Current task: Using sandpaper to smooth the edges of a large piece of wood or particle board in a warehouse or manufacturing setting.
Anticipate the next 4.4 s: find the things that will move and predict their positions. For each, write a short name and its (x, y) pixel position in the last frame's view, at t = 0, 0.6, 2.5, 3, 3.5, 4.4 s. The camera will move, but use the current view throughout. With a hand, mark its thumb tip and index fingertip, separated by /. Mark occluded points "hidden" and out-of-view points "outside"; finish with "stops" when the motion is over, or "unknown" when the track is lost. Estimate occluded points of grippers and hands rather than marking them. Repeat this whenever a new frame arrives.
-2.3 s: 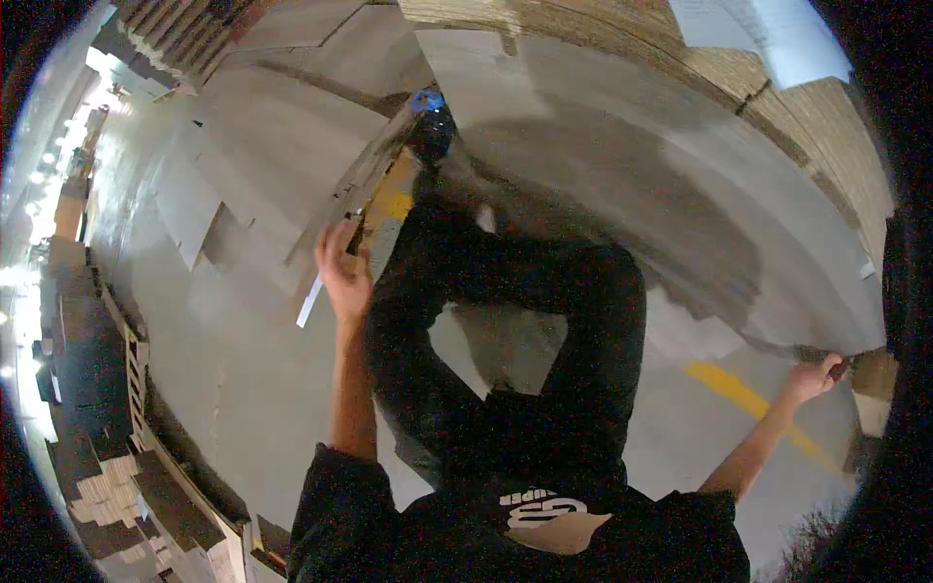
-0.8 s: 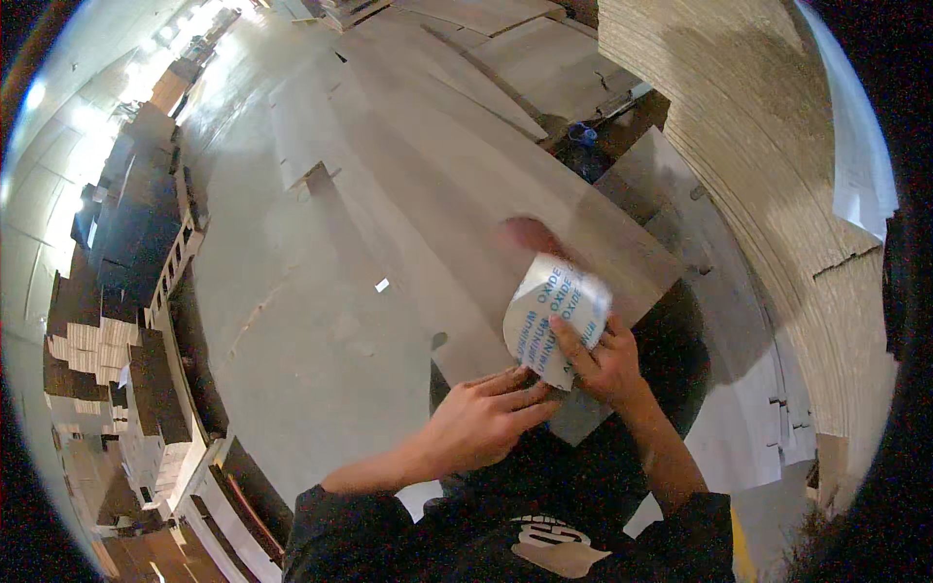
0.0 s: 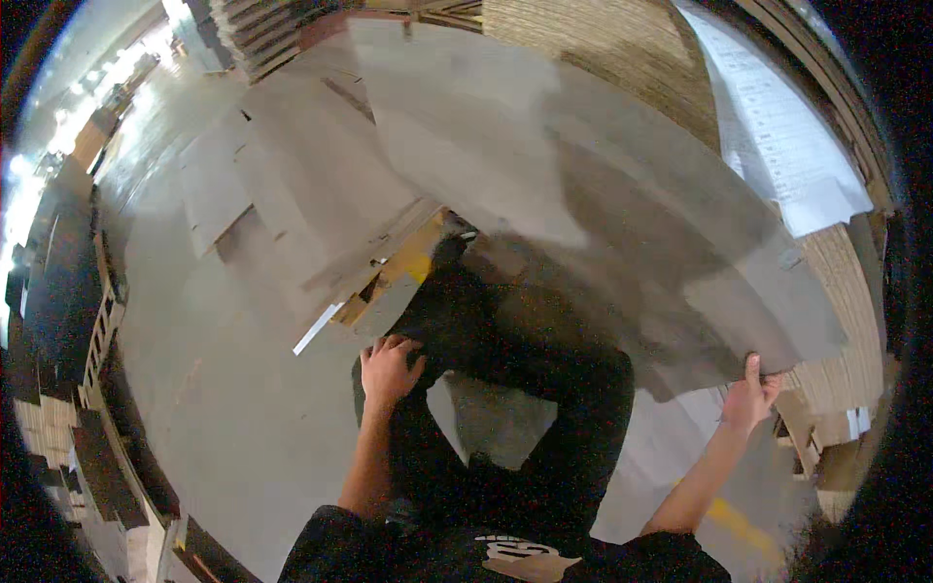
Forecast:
reddish-brown sandpaper sheet: hidden hidden (645, 350) (422, 378) (747, 268) (792, 361)
thin gray notched wood panel: (598, 204) (686, 245) (516, 332) (516, 332) (516, 332) hidden
thin gray notched wood panel: (324, 182) (324, 182) (343, 204) (354, 263) (519, 229) (592, 202)
left hand: (420, 358)/(415, 345) (416, 363)/(413, 351) (354, 330)/(353, 302) (466, 493)/(481, 484) (497, 470)/(508, 455) (441, 357)/(432, 334)
right hand: (755, 355)/(769, 350) (747, 376)/(753, 375) (601, 384)/(626, 355) (487, 410)/(485, 400) (725, 323)/(761, 301) (769, 341)/(776, 359)

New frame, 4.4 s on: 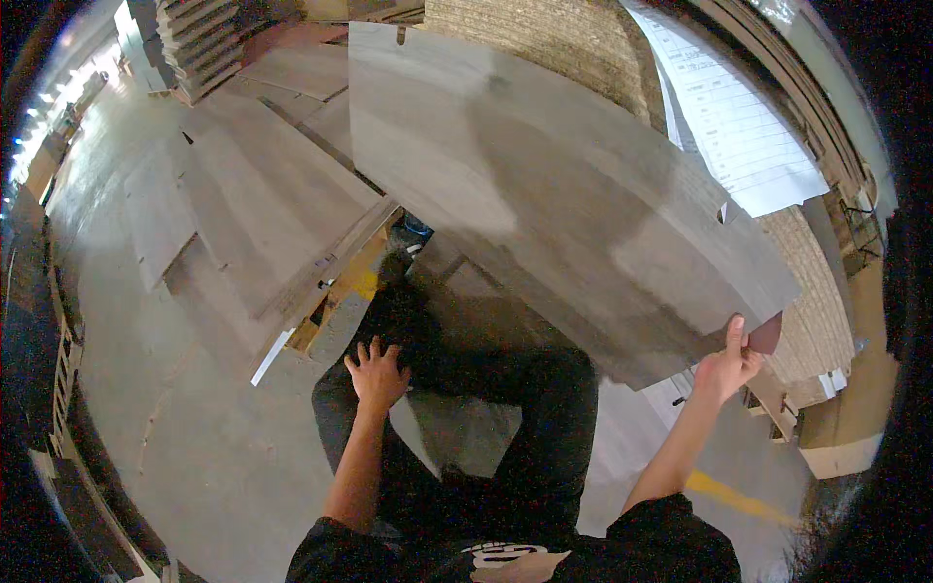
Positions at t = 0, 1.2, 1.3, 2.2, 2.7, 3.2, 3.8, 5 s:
reddish-brown sandpaper sheet: (764, 335) (805, 452) (807, 452) (798, 415) (832, 401) (742, 394) (737, 369) (486, 394)
thin gray notched wood panel: (561, 204) (634, 303) (628, 303) (610, 280) (649, 272) (507, 335) stops
thin gray notched wood panel: (274, 197) (274, 197) (274, 197) (262, 197) (303, 221) (295, 265) (314, 261) (322, 348)
left hand: (407, 372)/(395, 349) (403, 365)/(392, 343) (402, 366)/(392, 343) (296, 293)/(272, 260) (324, 315)/(315, 288) (374, 372)/(366, 349) (299, 325)/(310, 341) (373, 444)/(384, 448)
right hand: (738, 319)/(747, 335) (794, 439)/(799, 439) (796, 442)/(800, 440) (810, 416)/(826, 398) (854, 350)/(869, 341) (758, 393)/(750, 377) (733, 388)/(726, 375) (535, 433)/(533, 399)

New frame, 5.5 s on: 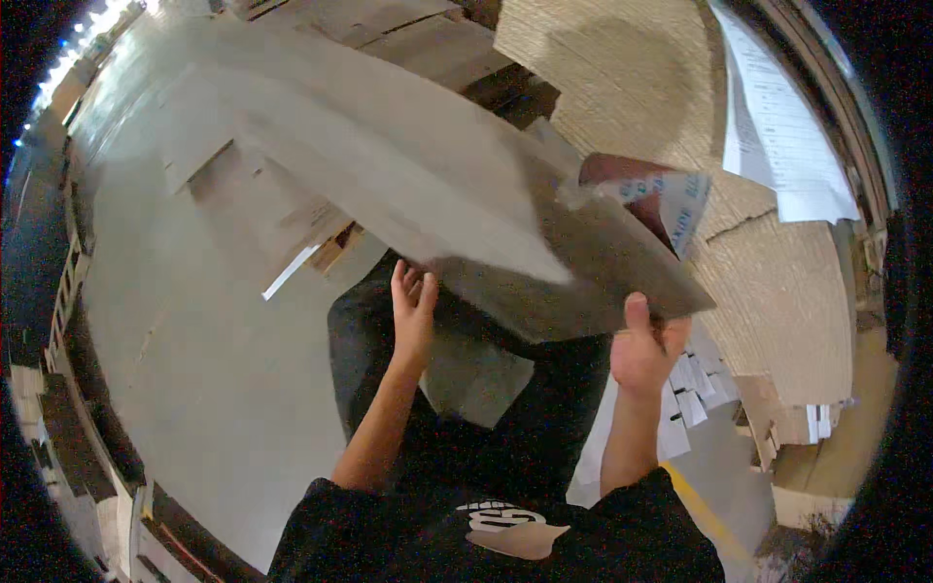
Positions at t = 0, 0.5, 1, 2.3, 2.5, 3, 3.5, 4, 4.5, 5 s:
reddish-brown sandpaper sheet: (649, 197) hidden hidden (463, 311) (501, 317) (521, 279) (517, 282) (498, 294) (496, 290) (547, 258)
thin gray notched wood panel: (430, 182) (483, 207) (471, 200) (370, 269) (357, 279) (358, 280) (349, 273) (319, 269) (302, 254) (352, 265)
left hand: (432, 282)/(401, 261) (419, 296)/(423, 284) (407, 300)/(415, 292) unknown
right hand: (629, 302)/(654, 268) (634, 305)/(645, 287) (632, 322)/(646, 300) (471, 343)/(478, 334) (508, 338)/(510, 336) (506, 331)/(506, 329) (500, 337)/(498, 339) (494, 329)/(493, 335) (492, 330)/(488, 321) (527, 291)/(516, 292)

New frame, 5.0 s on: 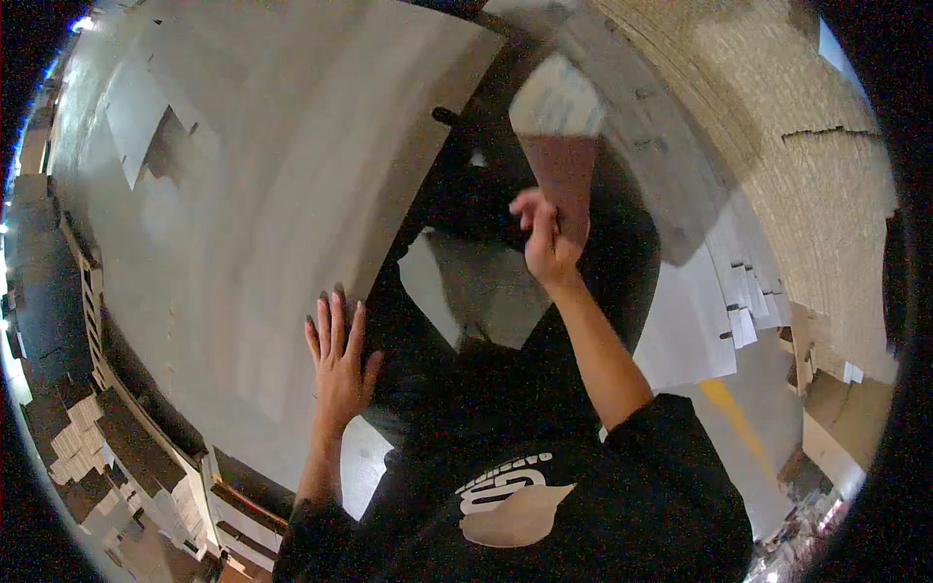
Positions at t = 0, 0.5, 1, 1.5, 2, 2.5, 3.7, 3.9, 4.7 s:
reddish-brown sandpaper sheet: (558, 143) (443, 134) (469, 160) (496, 229) (559, 217) (588, 199) (480, 204) (524, 217) (771, 374)
thin gray notched wood panel: (306, 197) (314, 197) (316, 176) (328, 169) (339, 180) (326, 178) (319, 177) (259, 122) (296, 285)
left hand: (378, 347)/(360, 302) (389, 349)/(365, 302) (397, 341)/(369, 293) (389, 334)/(355, 288) (380, 288)/(352, 242) (381, 286)/(344, 232) (355, 292)/(335, 236) (216, 317)/(203, 282) (121, 491)/(54, 434)
right hand: (533, 194)/(519, 194) (463, 164)/(466, 159) (503, 190)/(504, 196) (492, 271)/(504, 281) (540, 267)/(531, 273) (573, 246)/(555, 242) (479, 242)/(475, 256) (531, 276)/(522, 287) (744, 426)/(707, 377)

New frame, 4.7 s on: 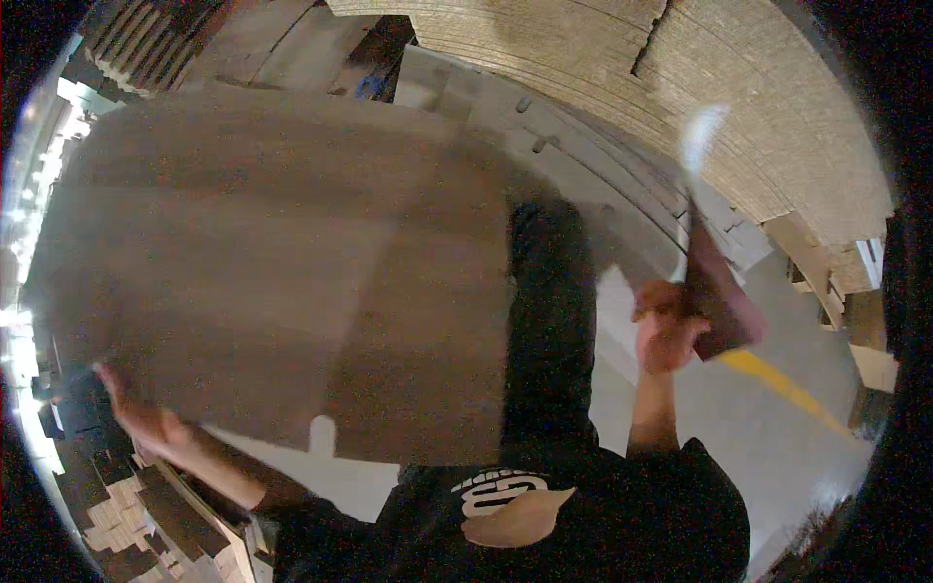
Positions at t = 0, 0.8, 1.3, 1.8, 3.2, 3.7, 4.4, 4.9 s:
reddish-brown sandpaper sheet: (711, 270) (862, 332) (823, 274) (811, 304) (777, 241) (738, 216) (639, 176) (323, 129)
thin gray notched wood panel: (284, 270) (447, 163) (483, 122) (495, 129) (328, 171) stops
thin gray notched wood panel: (223, 158) (223, 158) (223, 158) (223, 158) (223, 158) (215, 174) (260, 189) (252, 186)
left hand: (148, 403)/(107, 366) (395, 149)/(355, 146) (326, 124)/(304, 115) (349, 146)/(330, 144) (274, 160)/(256, 153) (261, 206)/(230, 207) (272, 186)/(247, 169) (269, 167)/(236, 173)
right hand: (703, 331)/(648, 302) (846, 383)/(818, 347) (816, 338)/(783, 315) (801, 352)/(777, 335) (784, 293)/(747, 291) (738, 262)/(714, 267) (646, 246)/(618, 254) (345, 177)/(339, 163)

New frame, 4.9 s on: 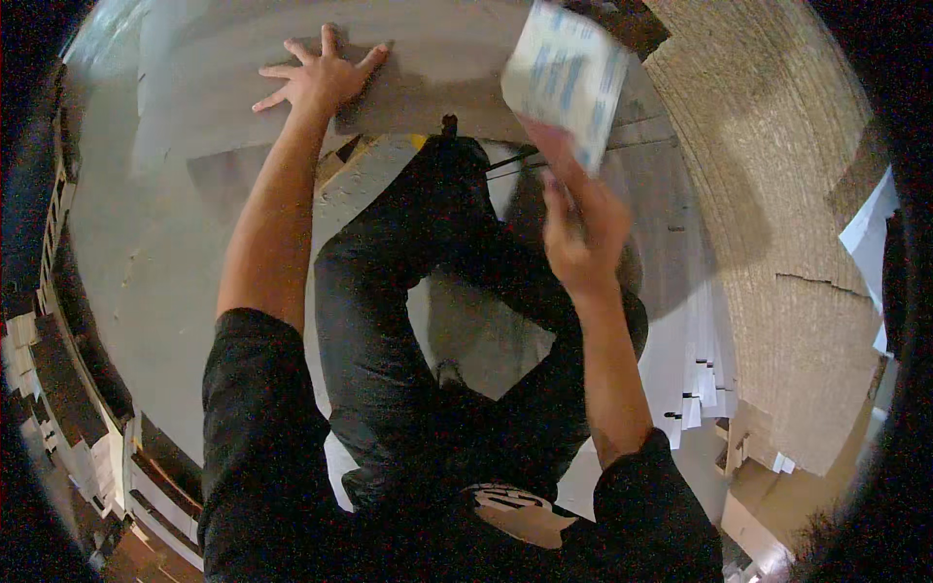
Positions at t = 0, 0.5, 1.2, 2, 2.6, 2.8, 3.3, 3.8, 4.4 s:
reddish-brown sandpaper sheet: (561, 102) (481, 200) (525, 131) (452, 136) (597, 207) (671, 148) (447, 121) (537, 201) (475, 73)
thin gray notched wood panel: (357, 66) (362, 77) (358, 84) (362, 89) (388, 85) (380, 85) (359, 88) hidden hidden
left hand: (382, 52)/(326, 28) (388, 51)/(325, 26) (397, 37)/(324, 29) (398, 30)/(335, 10) (394, 29)/(336, 5) unknown
right hand: (545, 184)/(547, 159) (471, 224)/(477, 229) (489, 129)/(477, 127) (453, 138)/(462, 116) (564, 250)/(511, 240) (601, 192)/(529, 166) (448, 147)/(465, 131) (542, 256)/(508, 275) (444, 122)/(451, 129)

